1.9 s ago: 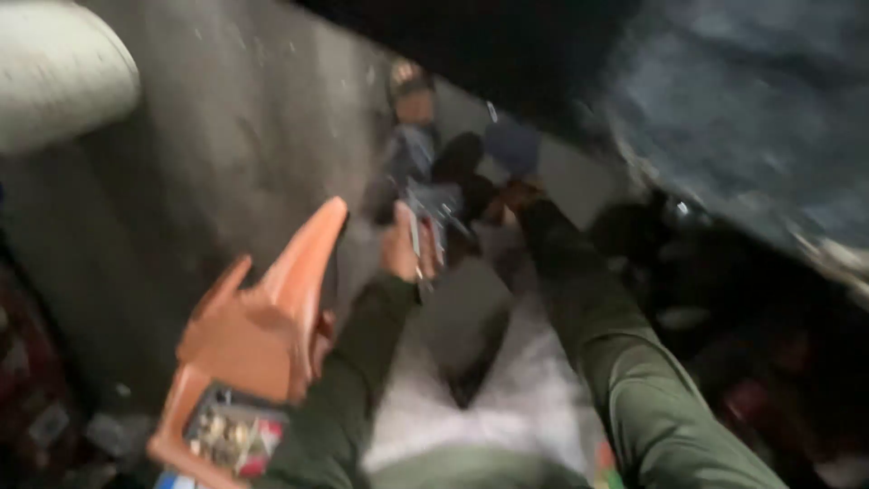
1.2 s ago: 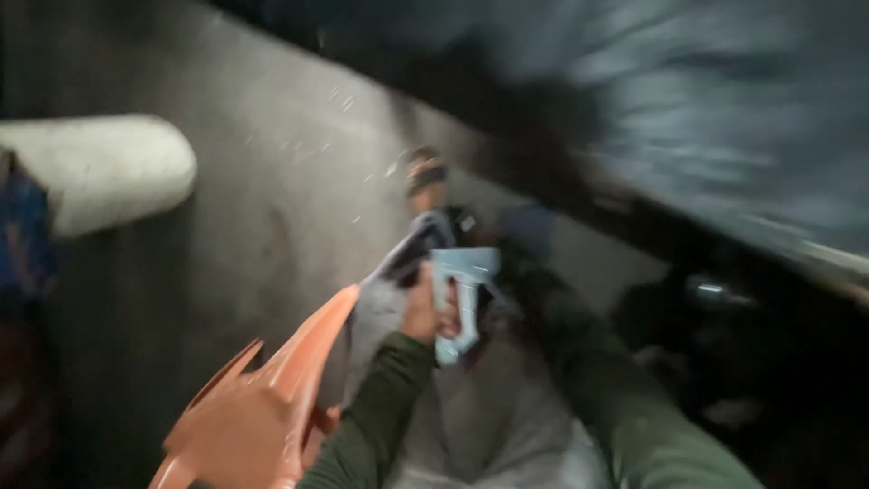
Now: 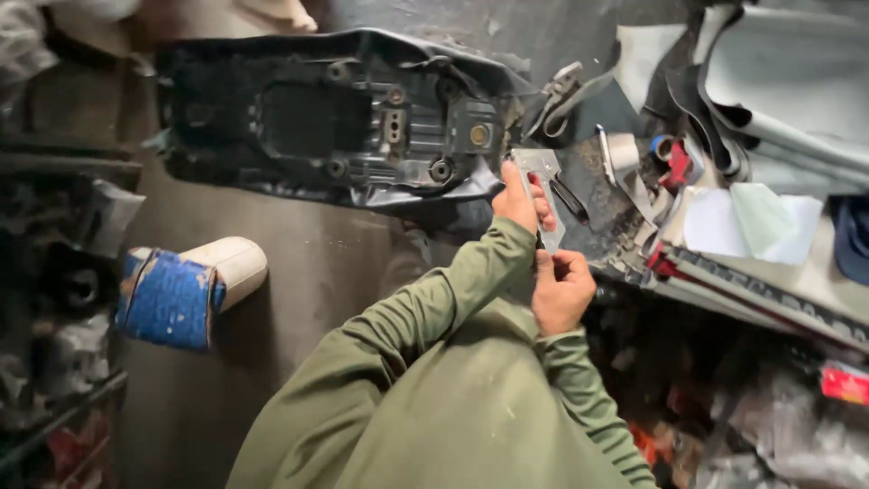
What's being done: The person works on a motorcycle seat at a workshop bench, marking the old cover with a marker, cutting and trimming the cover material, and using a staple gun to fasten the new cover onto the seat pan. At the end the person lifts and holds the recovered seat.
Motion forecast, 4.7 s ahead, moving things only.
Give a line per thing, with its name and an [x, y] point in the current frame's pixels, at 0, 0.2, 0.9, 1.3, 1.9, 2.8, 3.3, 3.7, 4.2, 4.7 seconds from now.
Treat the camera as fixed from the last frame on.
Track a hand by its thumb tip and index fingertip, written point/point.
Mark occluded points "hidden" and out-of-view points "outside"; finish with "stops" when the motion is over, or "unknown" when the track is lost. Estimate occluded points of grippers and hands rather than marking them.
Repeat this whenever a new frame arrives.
silver staple gun: [540, 193] [558, 215] [574, 165] [479, 26] stops
black motorcycle seat: [339, 120] [339, 120] [316, 56] [330, 21] outside outside outside outside outside [219, 0]
left hand: [502, 169]/[539, 193] [537, 173]/[550, 221] [357, 160]/[362, 111] [336, 108]/[322, 65] outside outside outside outside [297, 2]/[338, 8] [283, 81]/[347, 53]
right hand: [540, 253]/[550, 259] [603, 246]/[585, 236] [538, 161]/[549, 155] [452, 112]/[459, 93] outside outside outside/[363, 7] outside/[377, 2] [376, 57]/[364, 55] [375, 69]/[384, 82]

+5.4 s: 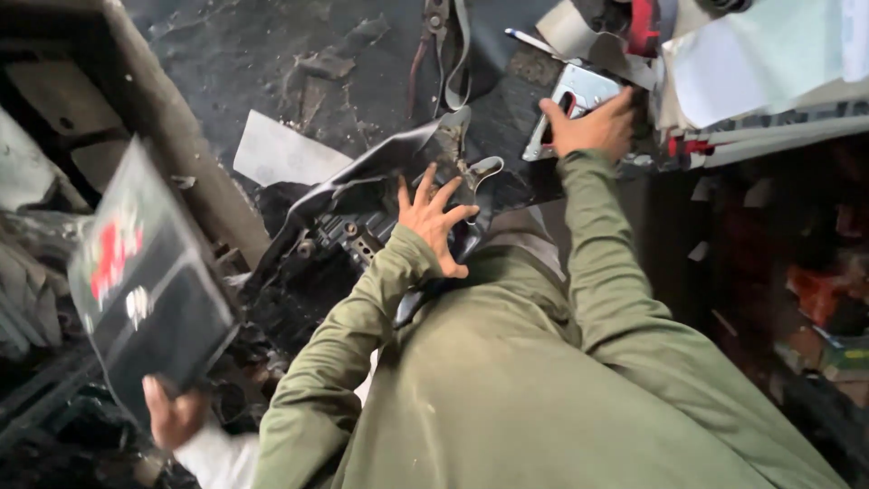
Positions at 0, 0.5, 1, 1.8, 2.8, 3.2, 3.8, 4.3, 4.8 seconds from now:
silver staple gun: [573, 106] [590, 145] [529, 178] [543, 179] [542, 152] [545, 172] [517, 184] [512, 174] [490, 188]
black motorcycle seat: [356, 244] [362, 244] [362, 238] [370, 225] [367, 233] [360, 233] [354, 241] [359, 251] [355, 266]
left hand: [456, 271]/[473, 208] [461, 269]/[483, 208] [477, 263]/[489, 203] [486, 256]/[498, 198] [499, 247]/[503, 195] [507, 201]/[497, 198] [466, 181]/[464, 149] [482, 192]/[482, 158] [479, 189]/[484, 154]
right hand: [547, 102]/[633, 88] [613, 161]/[582, 137] [551, 203]/[556, 199] [587, 211]/[570, 212] [591, 196]/[570, 187] [607, 215]/[584, 212] [565, 211]/[577, 218] [605, 210]/[584, 208] [572, 195]/[591, 190]

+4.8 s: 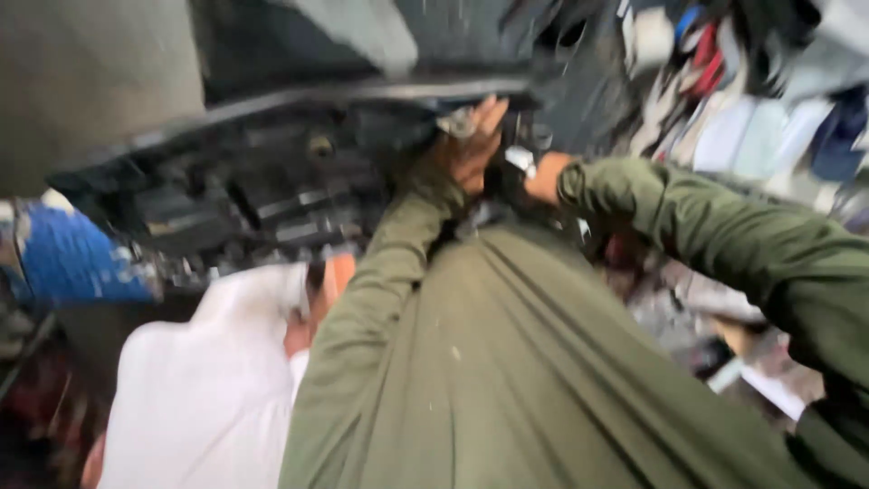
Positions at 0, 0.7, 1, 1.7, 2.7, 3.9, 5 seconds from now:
silver staple gun: [524, 166] [658, 28] stops
black motorcycle seat: [299, 177] [346, 149] [334, 103] outside [467, 28] [430, 156] [464, 195]
left hand: [478, 152]/[504, 123] [376, 251]/[376, 201] [337, 208]/[320, 162] outside [360, 38]/[380, 22] [274, 52]/[281, 71] [357, 114]/[290, 97]
right hand: [532, 190]/[544, 192] [546, 161]/[565, 136] [519, 169]/[522, 156] outside [518, 156]/[609, 54] [302, 42]/[321, 43] [504, 286]/[577, 237]

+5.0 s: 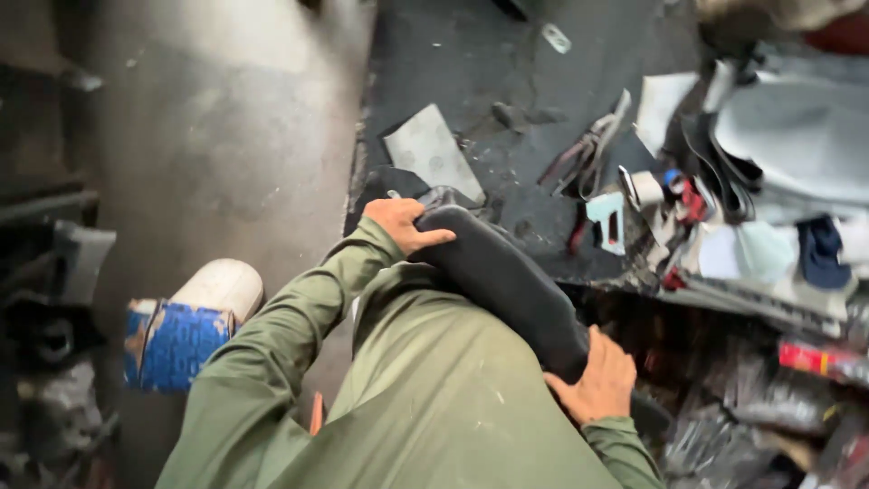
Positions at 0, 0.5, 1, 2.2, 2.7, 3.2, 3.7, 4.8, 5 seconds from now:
silver staple gun: [607, 221] [607, 221] [607, 221] [595, 337] [547, 321] [561, 344] [561, 323] [555, 339] [550, 335]
black motorcycle seat: [516, 292] [630, 201] [541, 192] [554, 230] [552, 234] [555, 223] [548, 220] [538, 224] [537, 230]
left hand: [450, 238]/[407, 228] [429, 329]/[419, 320] [540, 309]/[540, 302] [555, 308]/[560, 258] [554, 298]/[558, 249] [557, 299]/[555, 246] [544, 297]/[552, 248] [520, 277]/[540, 256] [529, 278]/[543, 258]
right hand: [545, 369]/[596, 323] [653, 269]/[641, 263] [643, 155]/[643, 152] [598, 363]/[594, 341] [534, 325]/[537, 315] [550, 363]/[556, 350] [539, 327]/[561, 310] [544, 348]/[557, 334] [541, 346]/[556, 334]

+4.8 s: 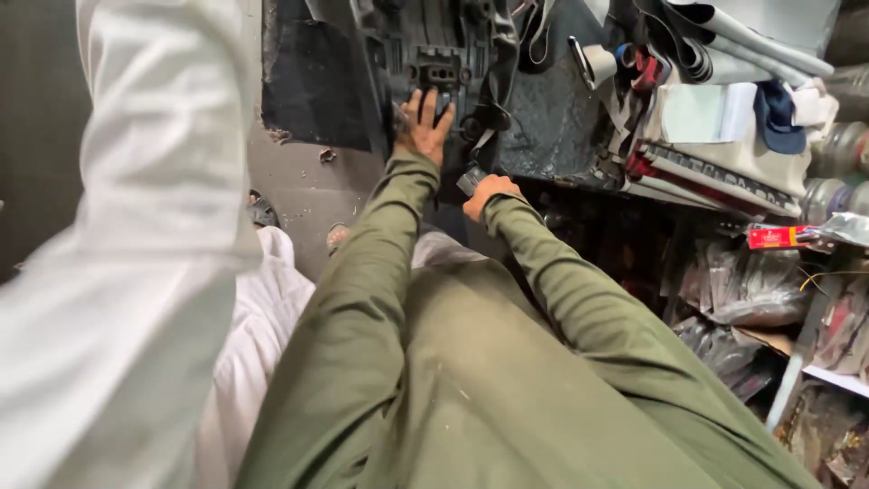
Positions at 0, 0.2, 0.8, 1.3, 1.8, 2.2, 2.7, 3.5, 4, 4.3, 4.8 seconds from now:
silver staple gun: [472, 181] [466, 178] [521, 238] [548, 79] [548, 79] [548, 79] [548, 79] [573, 90] [496, 201] [486, 176] [490, 177]
black motorcycle seat: [437, 65] [438, 74] [442, 72] [428, 52] [427, 49] [426, 57] [434, 52] [447, 34] [450, 34] [458, 44] [449, 59]
left hand: [433, 135]/[449, 104] [444, 134]/[453, 106] [442, 154]/[457, 98] [447, 171]/[449, 97] [441, 150]/[459, 92] [440, 151]/[458, 99] [450, 165]/[467, 90] [460, 155]/[476, 87] [465, 149]/[481, 77] [471, 149]/[485, 77] [450, 136]/[485, 75]
right hand: [472, 203]/[486, 190] [468, 202]/[485, 189] [508, 249]/[517, 236] [446, 197]/[460, 195] [435, 196]/[440, 202] [442, 182]/[437, 189] [430, 194]/[437, 184] [505, 79]/[548, 58] [492, 231]/[495, 206] [471, 205]/[481, 180] [460, 210]/[479, 184]

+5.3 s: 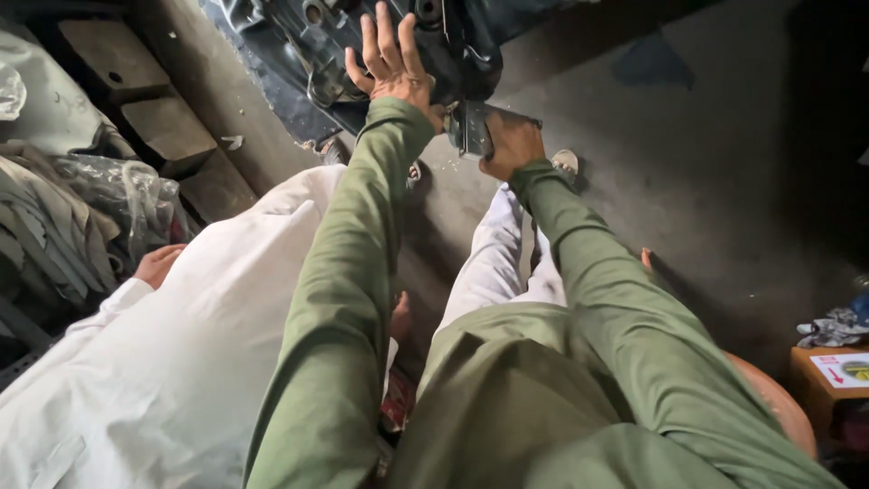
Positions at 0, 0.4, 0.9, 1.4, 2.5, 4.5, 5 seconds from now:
silver staple gun: [482, 129] [537, 184] hidden hidden hidden hidden hidden
black motorcycle seat: [360, 38] [351, 17] [315, 23] [320, 41] [309, 31] [310, 2] outside
left hand: [428, 95]/[399, 15] [431, 95]/[394, 11] [399, 172]/[392, 86] [405, 151]/[392, 101] [407, 134]/[397, 99] [419, 144]/[397, 66] [429, 119]/[411, 29]
right hand: [486, 151]/[489, 127] [545, 198]/[547, 167] [441, 101]/[464, 107] [436, 159]/[440, 167] [423, 150]/[425, 161] outside unknown

